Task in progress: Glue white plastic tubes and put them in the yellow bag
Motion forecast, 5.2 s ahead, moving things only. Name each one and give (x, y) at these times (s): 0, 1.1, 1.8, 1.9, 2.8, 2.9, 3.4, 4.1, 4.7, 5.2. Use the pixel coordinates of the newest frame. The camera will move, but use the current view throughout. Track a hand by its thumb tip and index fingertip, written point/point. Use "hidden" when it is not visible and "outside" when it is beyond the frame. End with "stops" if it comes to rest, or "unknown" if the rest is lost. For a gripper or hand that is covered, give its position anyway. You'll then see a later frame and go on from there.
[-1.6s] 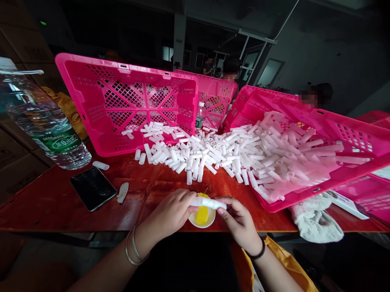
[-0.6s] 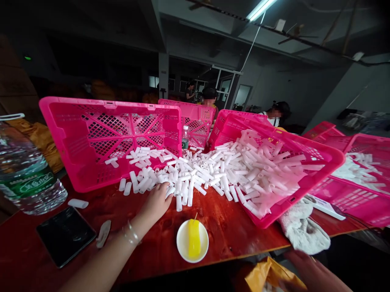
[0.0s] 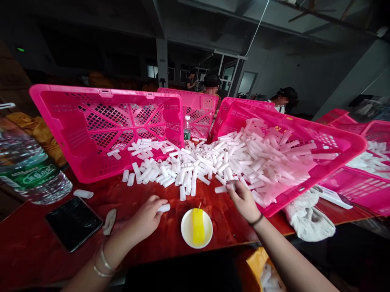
white plastic tube: (222, 189) (205, 227) (205, 229) (207, 228) (255, 272) hidden hidden hidden hidden hidden
short white plastic cap: (163, 208) (185, 225) (184, 224) (182, 224) (240, 281) hidden hidden hidden hidden hidden
white plastic tube: hidden hidden hidden hidden hidden hidden (220, 186) (205, 221) (204, 232) (206, 235)
short white plastic cap: hidden hidden hidden hidden hidden hidden (163, 197) (172, 225) (186, 227) (186, 227)
left hand: (158, 209)/(167, 201) (196, 254)/(190, 215) (196, 251)/(190, 217) (188, 231)/(188, 220) (200, 250)/(199, 228) (171, 199)/(172, 190) (162, 202)/(163, 198) (178, 230)/(178, 219) (195, 257)/(191, 218) (194, 257)/(192, 216)
right hand: (226, 187)/(225, 189) (213, 232)/(208, 230) (214, 236)/(207, 235) (214, 234)/(210, 228) (255, 255)/(260, 276) (269, 255)/(267, 251) (223, 190)/(223, 186) (209, 225)/(203, 219) (214, 238)/(207, 233) (214, 239)/(207, 230)

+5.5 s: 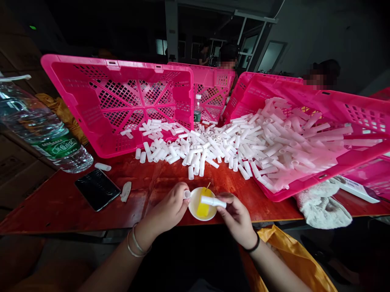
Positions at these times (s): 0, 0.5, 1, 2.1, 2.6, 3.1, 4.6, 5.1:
white plastic tube: (213, 202) (231, 240) hidden hidden hidden hidden hidden hidden
short white plastic cap: (186, 195) (222, 244) hidden hidden hidden hidden hidden hidden
white plastic tube: hidden hidden hidden (211, 197) (210, 206) (212, 210) hidden hidden
short white plastic cap: hidden hidden hidden hidden hidden hidden (181, 176) (186, 198)
left hand: (192, 203)/(193, 193) (233, 251)/(229, 266) (176, 159)/(179, 158) (198, 217)/(194, 189) (199, 221)/(197, 191) (201, 220)/(197, 191) (181, 179)/(180, 175) (198, 225)/(191, 191)
right hand: (219, 208)/(216, 203) (229, 226)/(232, 242) unknown

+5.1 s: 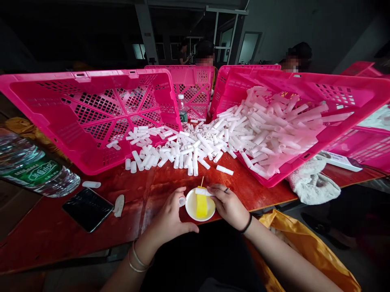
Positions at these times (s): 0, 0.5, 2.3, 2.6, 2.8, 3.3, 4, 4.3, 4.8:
white plastic tube: (205, 192) (208, 202) hidden hidden hidden hidden hidden hidden hidden
short white plastic cap: (182, 201) (188, 202) (223, 257) hidden hidden hidden hidden hidden hidden
white plastic tube: (225, 170) (225, 170) (225, 170) (225, 170) (225, 170) (213, 193) (205, 201) (207, 204) (205, 212)
short white plastic cap: hidden hidden hidden hidden hidden (141, 175) (166, 204) (184, 211) (187, 206)
left hand: (197, 226)/(186, 193) (199, 223)/(192, 194) (235, 268)/(235, 278) (168, 186)/(166, 174) (134, 163)/(132, 162) (139, 181)/(140, 171) (162, 208)/(169, 203) (195, 232)/(189, 207) (198, 228)/(192, 201)
right hand: (213, 195)/(205, 192) (215, 205)/(211, 204) (225, 243)/(227, 256) unknown

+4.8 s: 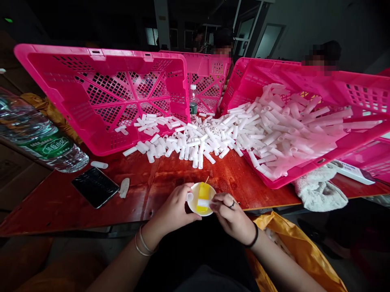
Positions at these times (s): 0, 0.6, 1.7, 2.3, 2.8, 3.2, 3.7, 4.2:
white plastic tube: (207, 204) (213, 199) (268, 227) hidden hidden hidden hidden hidden
short white plastic cap: (99, 165) (99, 165) hidden (135, 171) (188, 192) (189, 193) stops
white plastic tube: hidden hidden hidden (229, 173) (209, 190) (208, 191) (207, 197) (210, 202)
left hand: (198, 218)/(195, 191) (191, 200)/(190, 191) (114, 161)/(113, 161) (138, 175)/(139, 170) (198, 216)/(194, 188) (198, 217)/(195, 187) (199, 217)/(195, 191) (201, 218)/(195, 191)
right hand: (216, 211)/(209, 206) (218, 202)/(216, 197) (248, 185)/(245, 184) (225, 176)/(226, 175) (218, 196)/(208, 188) (217, 196)/(209, 186) (215, 200)/(209, 198) (216, 207)/(210, 199)

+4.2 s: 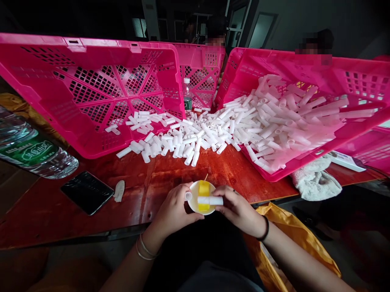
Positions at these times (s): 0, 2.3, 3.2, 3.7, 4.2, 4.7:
white plastic tube: hidden hidden (213, 186) (209, 188) (210, 198) (211, 202)
short white plastic cap: hidden hidden (162, 188) (191, 195) stops
left hand: (201, 217)/(194, 190) (166, 178)/(163, 163) (165, 190)/(167, 186) (202, 220)/(196, 190) (202, 218)/(196, 191) (201, 216)/(196, 186)

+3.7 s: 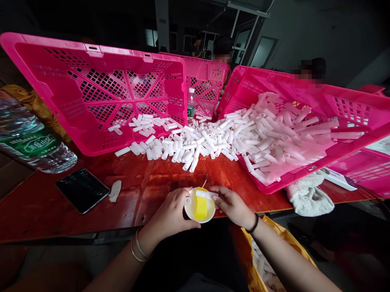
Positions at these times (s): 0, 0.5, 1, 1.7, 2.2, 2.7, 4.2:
white plastic tube: (206, 195) (206, 204) (206, 208) (216, 213) (222, 242) (280, 255) hidden
short white plastic cap: (188, 200) (187, 201) (186, 199) (199, 214) (213, 241) hidden hidden
left hand: (196, 227)/(192, 196) (197, 225)/(192, 196) (195, 223)/(193, 192) (195, 218)/(200, 210) (218, 250)/(215, 256) (192, 170)/(192, 160) (195, 226)/(192, 191)
right hand: (213, 198)/(208, 193) (215, 208)/(208, 206) (214, 211)/(208, 206) (224, 206)/(223, 214) (228, 236)/(228, 245) (259, 223)/(259, 222) (212, 199)/(205, 197)

